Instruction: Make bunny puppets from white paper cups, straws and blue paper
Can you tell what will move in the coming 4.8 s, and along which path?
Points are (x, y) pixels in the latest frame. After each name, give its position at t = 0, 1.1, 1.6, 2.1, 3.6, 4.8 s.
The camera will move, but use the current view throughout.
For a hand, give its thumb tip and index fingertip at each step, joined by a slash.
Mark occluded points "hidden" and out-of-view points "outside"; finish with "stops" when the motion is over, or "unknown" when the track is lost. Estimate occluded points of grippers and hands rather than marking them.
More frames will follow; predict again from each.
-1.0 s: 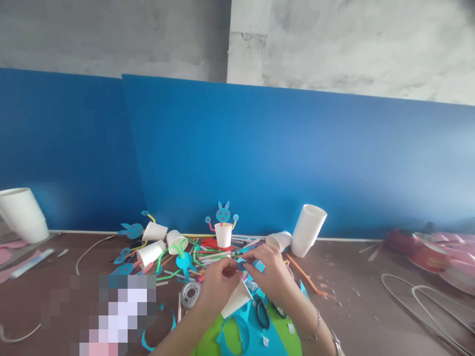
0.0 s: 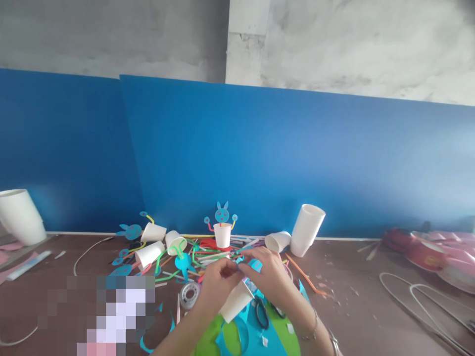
paper cup puppet with blue bunny: (240, 295) (239, 268) (238, 261) (238, 266) (222, 250) (225, 252)
left hand: (244, 270)/(240, 275) (228, 250)/(224, 252) (223, 245)/(221, 250) (225, 251)/(224, 250) (230, 254)/(227, 249) (232, 256)/(228, 248)
right hand: (243, 263)/(238, 260) (258, 242)/(264, 230) (237, 273)/(239, 253) (241, 279)/(242, 259) (220, 270)/(219, 284) (217, 273)/(217, 286)

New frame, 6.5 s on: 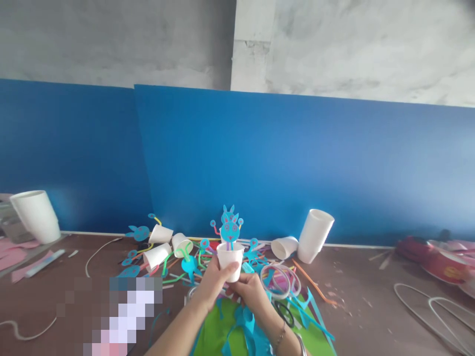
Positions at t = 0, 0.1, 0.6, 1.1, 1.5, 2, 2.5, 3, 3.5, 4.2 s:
paper cup puppet with blue bunny: (230, 255) (228, 255) (229, 253) (230, 254) (228, 252) (219, 247) (218, 247) (217, 246) (229, 253) (236, 259)
black-handled scissors: (281, 312) (281, 312) (281, 312) (281, 312) (281, 312) (281, 312) (272, 315) (282, 301) (258, 304) (254, 298)
right hand: (225, 278)/(225, 291) (223, 280)/(225, 292) (224, 276)/(225, 289) (222, 279)/(223, 291) (223, 278)/(224, 290) (251, 270)/(253, 286) (277, 315)/(265, 283) (292, 300)/(279, 288) (274, 314)/(255, 301) (258, 311)/(248, 294)

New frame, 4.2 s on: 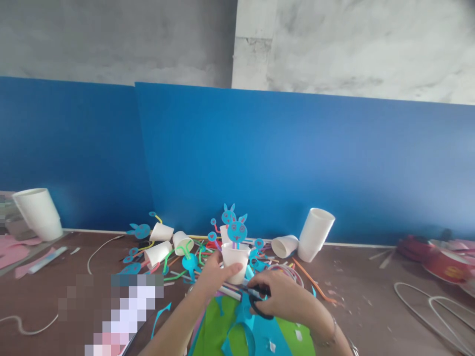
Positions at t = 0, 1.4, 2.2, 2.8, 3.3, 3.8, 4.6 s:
paper cup puppet with blue bunny: (236, 257) (228, 250) (203, 237) (205, 239) stops
black-handled scissors: (254, 296) (258, 301) (242, 315) (241, 315) (249, 317) stops
white paper cup: (284, 246) (284, 246) (284, 246) (284, 246) (284, 246) (282, 246) (236, 286)
left hand: (240, 264)/(234, 251) (235, 254)/(228, 244) (204, 238)/(201, 236) unknown
right hand: (258, 309)/(248, 292) (261, 313)/(251, 300) (247, 324)/(241, 303) (246, 312)/(239, 300) (270, 258)/(268, 263) (280, 243)/(284, 240) (249, 272)/(239, 268)

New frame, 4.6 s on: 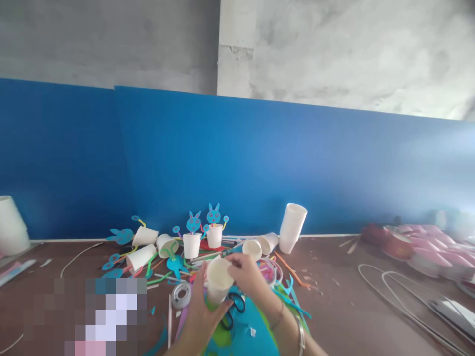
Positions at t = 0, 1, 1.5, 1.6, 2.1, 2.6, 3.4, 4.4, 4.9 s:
black-handled scissors: (232, 307) (227, 300) (219, 278) (220, 281) (230, 286) (219, 283) (218, 293) (219, 291) (220, 295)
white paper cup: (219, 280) (204, 269) (202, 270) (199, 274) (200, 267) (199, 271) (204, 279) stops
left hand: (225, 294)/(208, 266) (209, 269)/(203, 261) (206, 275)/(201, 262) (203, 274)/(198, 262) (200, 271)/(193, 256) (204, 269)/(191, 254) (205, 275)/(207, 275) (205, 273)/(205, 274) (207, 275)/(208, 277)
right hand: (231, 265)/(223, 264) (235, 297)/(224, 269) (221, 280)/(226, 253) (222, 280)/(227, 254) (223, 283)/(211, 271) (229, 287)/(213, 271) (232, 291)/(217, 278) (232, 292)/(217, 280) (233, 294)/(220, 283)

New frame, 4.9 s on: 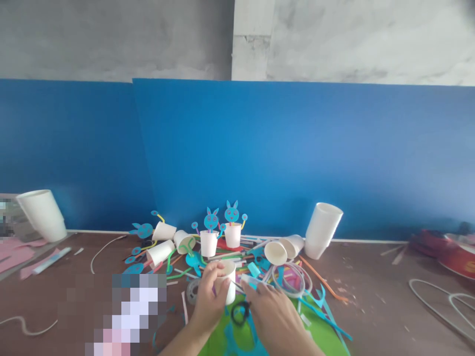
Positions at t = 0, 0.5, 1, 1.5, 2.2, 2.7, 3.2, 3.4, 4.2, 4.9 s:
black-handled scissors: (242, 302) (246, 298) (251, 294) (248, 304) (251, 299) (254, 292) (251, 302) (252, 303) (253, 298) (261, 301)

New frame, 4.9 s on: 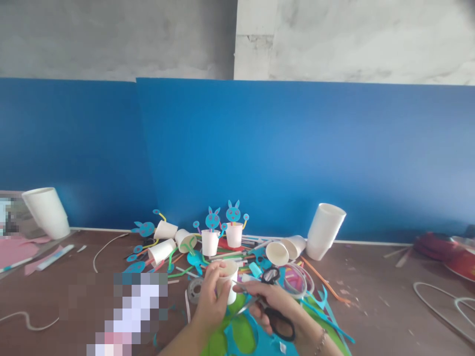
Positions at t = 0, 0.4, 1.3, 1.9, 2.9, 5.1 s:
black-handled scissors: (263, 302) (247, 313) (253, 328) (252, 334) stops
white paper cup: (229, 282) (230, 282) (224, 276) (225, 281) (228, 274) (235, 295)
pale orange straw: hidden hidden hidden hidden (274, 239) (249, 254)
left hand: (228, 280)/(229, 282) (231, 281)/(230, 285) (227, 274)/(213, 254) (221, 268)/(217, 258) (233, 278)/(225, 260) (242, 296)/(236, 272)
right hand: (246, 287)/(233, 289) (246, 313)/(234, 290) (267, 333)/(249, 307) (236, 278)/(234, 280) (270, 236)/(271, 237) (237, 257)/(244, 265)

